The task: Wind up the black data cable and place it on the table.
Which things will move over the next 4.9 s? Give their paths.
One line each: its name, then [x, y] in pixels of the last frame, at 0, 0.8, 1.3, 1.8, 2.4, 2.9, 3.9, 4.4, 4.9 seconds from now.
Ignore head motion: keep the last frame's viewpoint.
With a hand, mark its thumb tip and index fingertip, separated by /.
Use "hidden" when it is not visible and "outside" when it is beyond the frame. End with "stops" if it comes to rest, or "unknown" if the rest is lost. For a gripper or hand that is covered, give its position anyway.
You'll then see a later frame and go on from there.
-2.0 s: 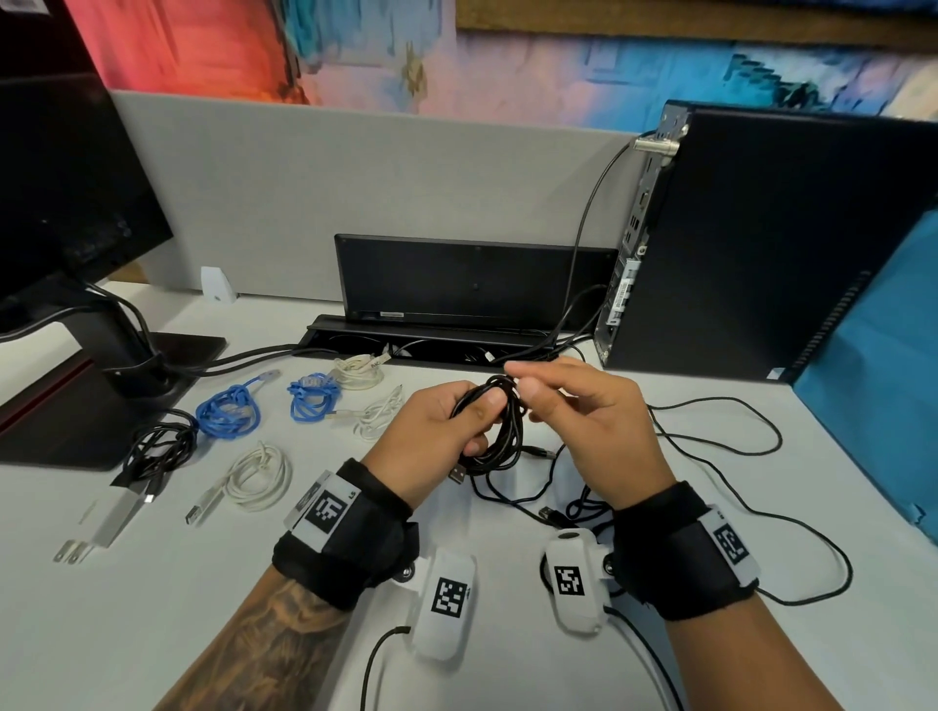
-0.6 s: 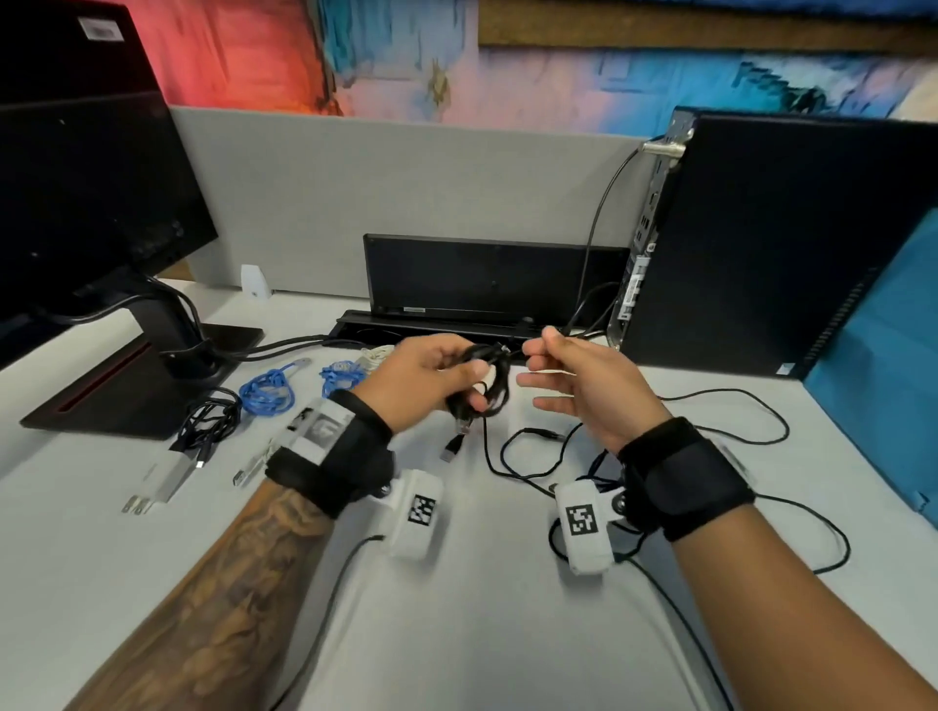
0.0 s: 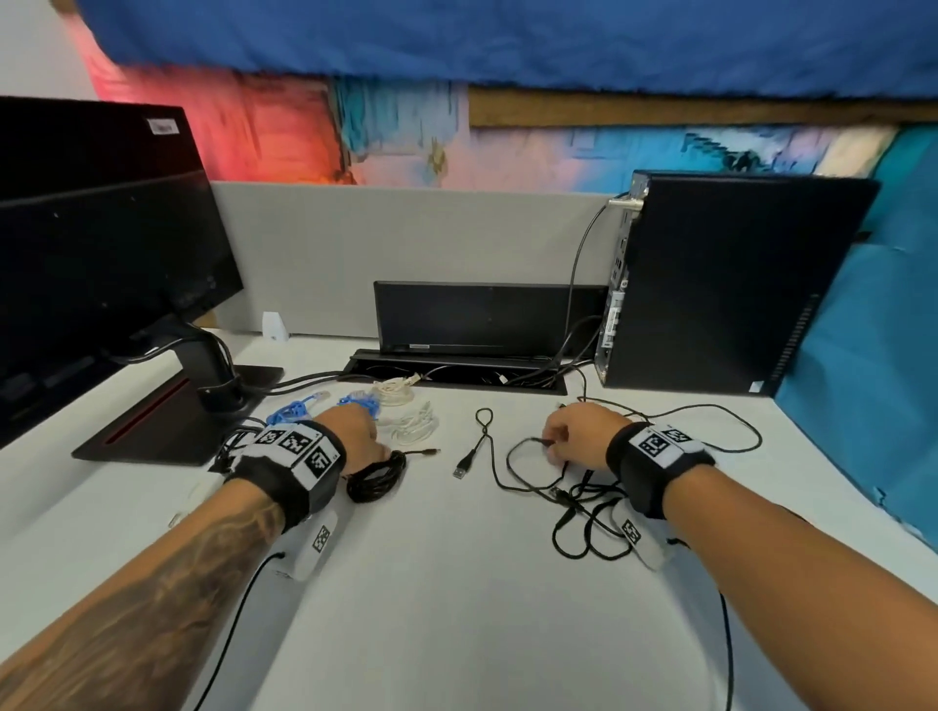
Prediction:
dark USB data cable: [550, 476] [537, 336] [583, 271] [590, 342] [492, 371] [579, 335] [545, 325] [502, 318] [517, 315]
left hand: [391, 438]/[373, 439] [489, 199]/[514, 217] [528, 275]/[527, 268] [478, 408]/[502, 428] [456, 254]/[470, 245] [534, 374]/[557, 398] [535, 302]/[550, 309] [490, 296]/[505, 292] [500, 291]/[517, 290]
right hand: [550, 443]/[544, 437] [564, 438]/[560, 452] [654, 287]/[635, 299] [700, 275]/[687, 282] [536, 438]/[542, 450] [646, 267]/[636, 278] [569, 299]/[553, 312] [519, 352]/[523, 372] [547, 337]/[529, 345]

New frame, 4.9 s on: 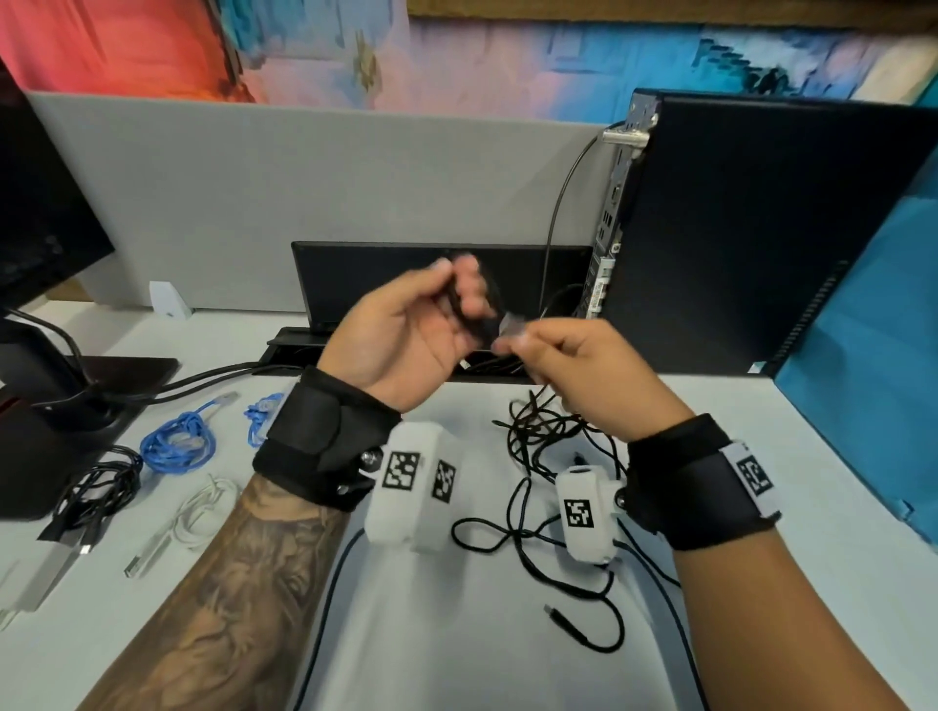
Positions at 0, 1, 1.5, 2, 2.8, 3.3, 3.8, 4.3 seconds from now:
dark USB data cable: [476, 305] [439, 279] [512, 349] [498, 332] [496, 341] [484, 345] [498, 318] [520, 329]
left hand: [451, 269]/[475, 271] [402, 254]/[417, 237] [501, 315]/[509, 350] [475, 283]/[493, 320] [472, 290]/[476, 332] [460, 292]/[467, 330] [476, 282]/[495, 318] [515, 323]/[534, 306]
right hand: [520, 333]/[494, 344] [500, 366]/[474, 372] [559, 294]/[545, 305] [512, 329]/[526, 356] [542, 315]/[528, 299] [521, 321]/[513, 314] [495, 315]/[490, 296] [544, 288]/[528, 294]

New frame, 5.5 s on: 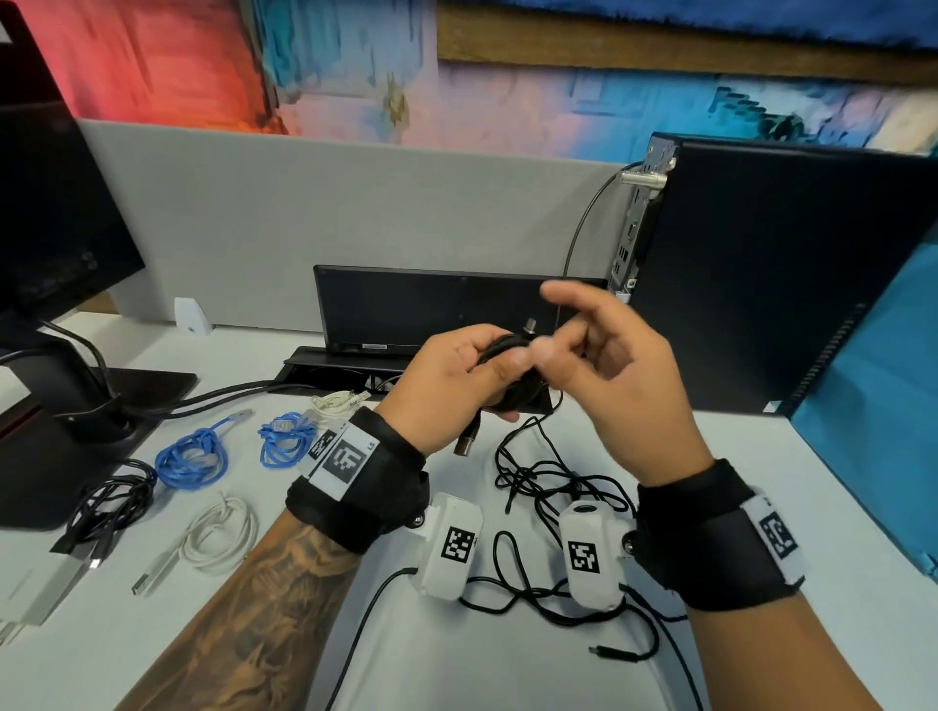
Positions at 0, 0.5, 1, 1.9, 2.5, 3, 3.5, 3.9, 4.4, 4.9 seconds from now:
dark USB data cable: [513, 374] [548, 393] [520, 355] [512, 375] [463, 418] [458, 443] stops
thin black data cable: [550, 481] [550, 481] [550, 481] [550, 481] [550, 481] [639, 524] [710, 466] [717, 490] [732, 470] [607, 451]
braided black cable: [539, 598] [539, 598] [539, 598] [539, 598] [539, 598] [539, 598] [618, 611] [576, 591] [617, 630] outside
left hand: [528, 356]/[537, 359] [539, 367]/[565, 371] [515, 327]/[530, 314] [503, 356]/[507, 348] [476, 386]/[472, 392] [559, 429]/[537, 430] [552, 551]/[561, 545] [568, 489]/[572, 463] [624, 476]/[639, 524] [567, 385]/[586, 426]
right hand: [540, 346]/[534, 311] [621, 286]/[624, 315] [547, 344]/[521, 346] [541, 351]/[545, 352] [534, 416]/[540, 406] [653, 413]/[647, 433] [744, 342]/[736, 354] [747, 314]/[739, 331] [824, 229]/[817, 238] [652, 407]/[641, 422]

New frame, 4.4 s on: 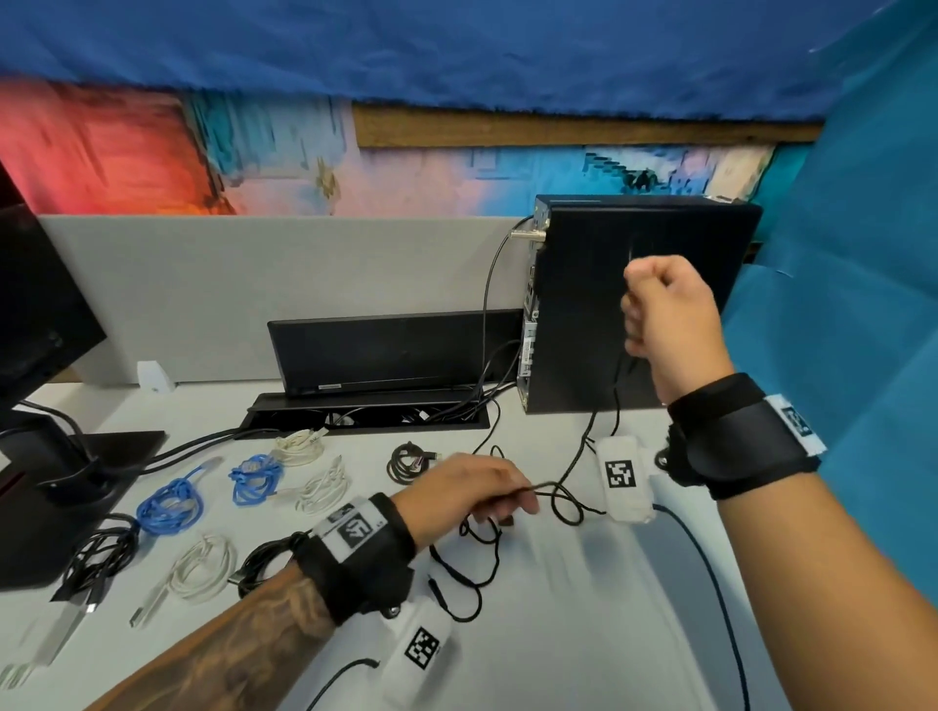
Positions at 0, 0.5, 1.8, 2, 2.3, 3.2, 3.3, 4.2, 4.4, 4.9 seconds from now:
thin black data cable: [579, 454] [491, 453] [456, 505] [434, 519] [461, 478] [444, 457] [447, 460] [396, 447] [329, 401] [434, 440]
braided black cable: [469, 557] [436, 584] stops
left hand: [516, 470]/[528, 503] [468, 407]/[483, 436] [414, 459]/[439, 451] [397, 448]/[418, 434] [440, 459]/[465, 470] [425, 442]/[448, 466] [434, 454]/[459, 481] [365, 400]/[384, 424] [295, 374]/[319, 358] [422, 443]/[430, 482]
right hand: [631, 278]/[626, 285] [519, 418]/[518, 429] [460, 519]/[439, 525] [441, 567]/[445, 597] [481, 462]/[460, 464] [459, 432]/[443, 436] [466, 396]/[451, 400] [431, 428]/[422, 441] [412, 480]/[421, 503] [460, 385]/[456, 410]

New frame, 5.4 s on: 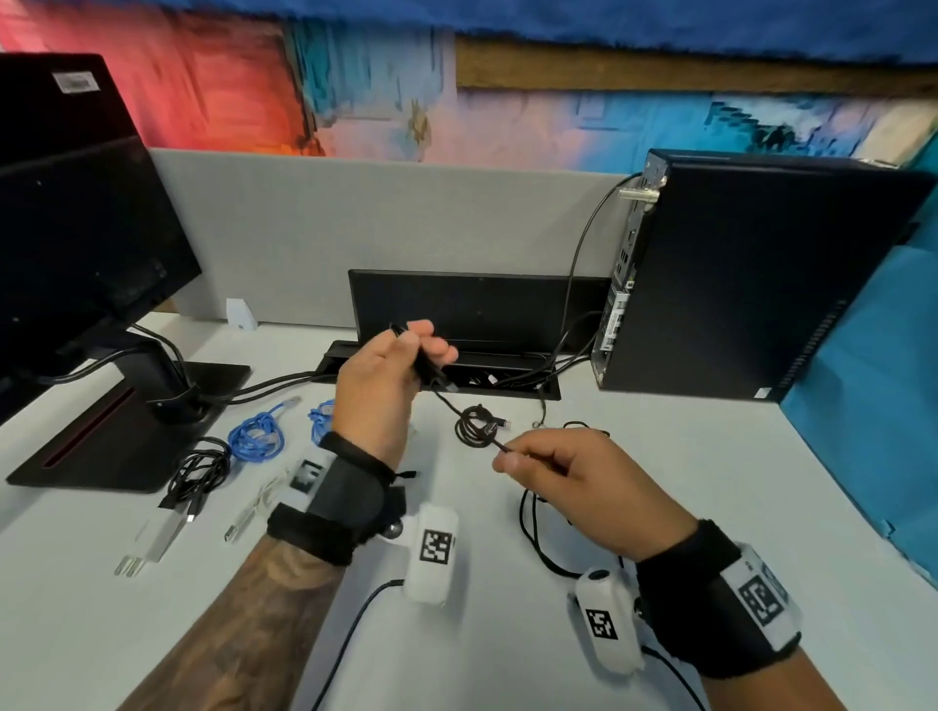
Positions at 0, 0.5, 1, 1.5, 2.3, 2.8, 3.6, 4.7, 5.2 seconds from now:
thin black data cable: [425, 367] [482, 371] [500, 428] [434, 372] [458, 441] [480, 469] [496, 504] [488, 444] [493, 468]
braided black cable: [545, 535] [545, 535] [545, 535] [545, 535] [576, 657] [576, 600] stops
left hand: [416, 343]/[440, 341] [451, 345]/[483, 349] [500, 413]/[517, 442] [403, 343]/[431, 332] [463, 416]/[473, 449] [515, 449]/[511, 488] [504, 462]/[523, 493] [474, 417]/[488, 419] [486, 441]/[485, 441]
right hand: [509, 448]/[501, 467] [531, 399]/[508, 407] [533, 401]/[530, 423] [497, 454]/[509, 479] [514, 601]/[507, 557] [525, 428]/[508, 434] [508, 499]/[512, 487] [511, 421]/[498, 421] [515, 449]/[503, 437]

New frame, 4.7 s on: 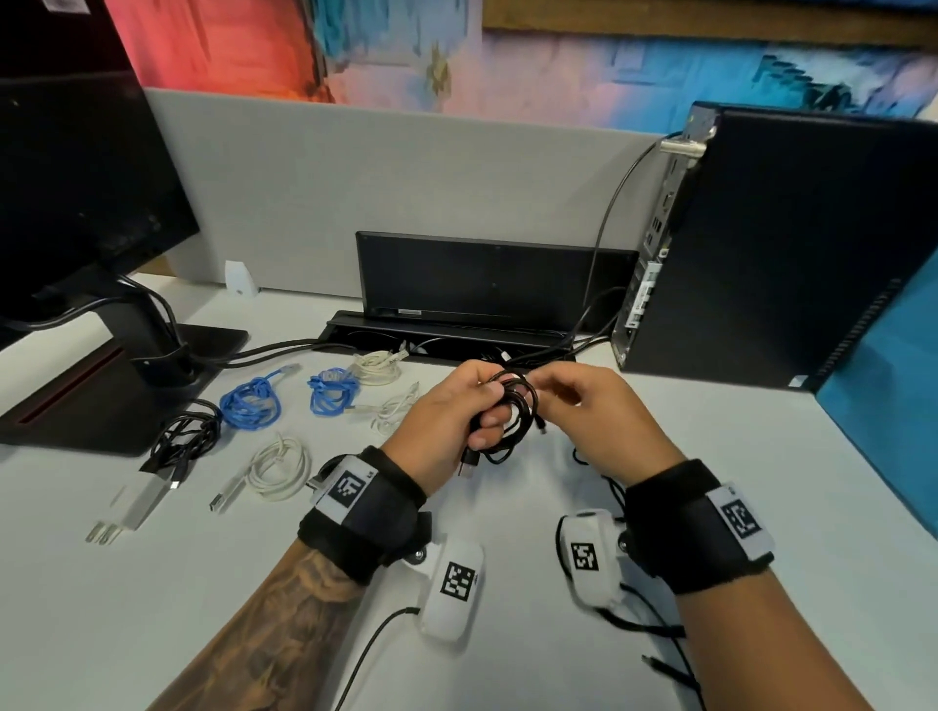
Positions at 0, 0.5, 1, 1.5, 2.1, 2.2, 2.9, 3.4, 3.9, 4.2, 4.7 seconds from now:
thin black data cable: [506, 416] [511, 442] [517, 442] [519, 442] [531, 456] [531, 461] [530, 456] [523, 455] [520, 447] [530, 436] [534, 433]
left hand: [491, 386]/[507, 388] [504, 412]/[503, 412] [505, 402]/[495, 420] [500, 408]/[499, 419] [529, 436]/[530, 424] [529, 439]/[533, 428] [532, 438]/[530, 423] [532, 435]/[528, 424] [527, 415]/[523, 418] [527, 407]/[540, 415] [538, 413]/[548, 406]
right hand: [532, 392]/[517, 391] [536, 422]/[524, 409] [506, 445]/[506, 398] [517, 412]/[513, 410] [529, 420]/[531, 429] [532, 422]/[543, 425] [537, 412]/[534, 422] [527, 429]/[523, 422] [536, 401]/[523, 405] [574, 363]/[556, 378] [589, 351]/[566, 372]

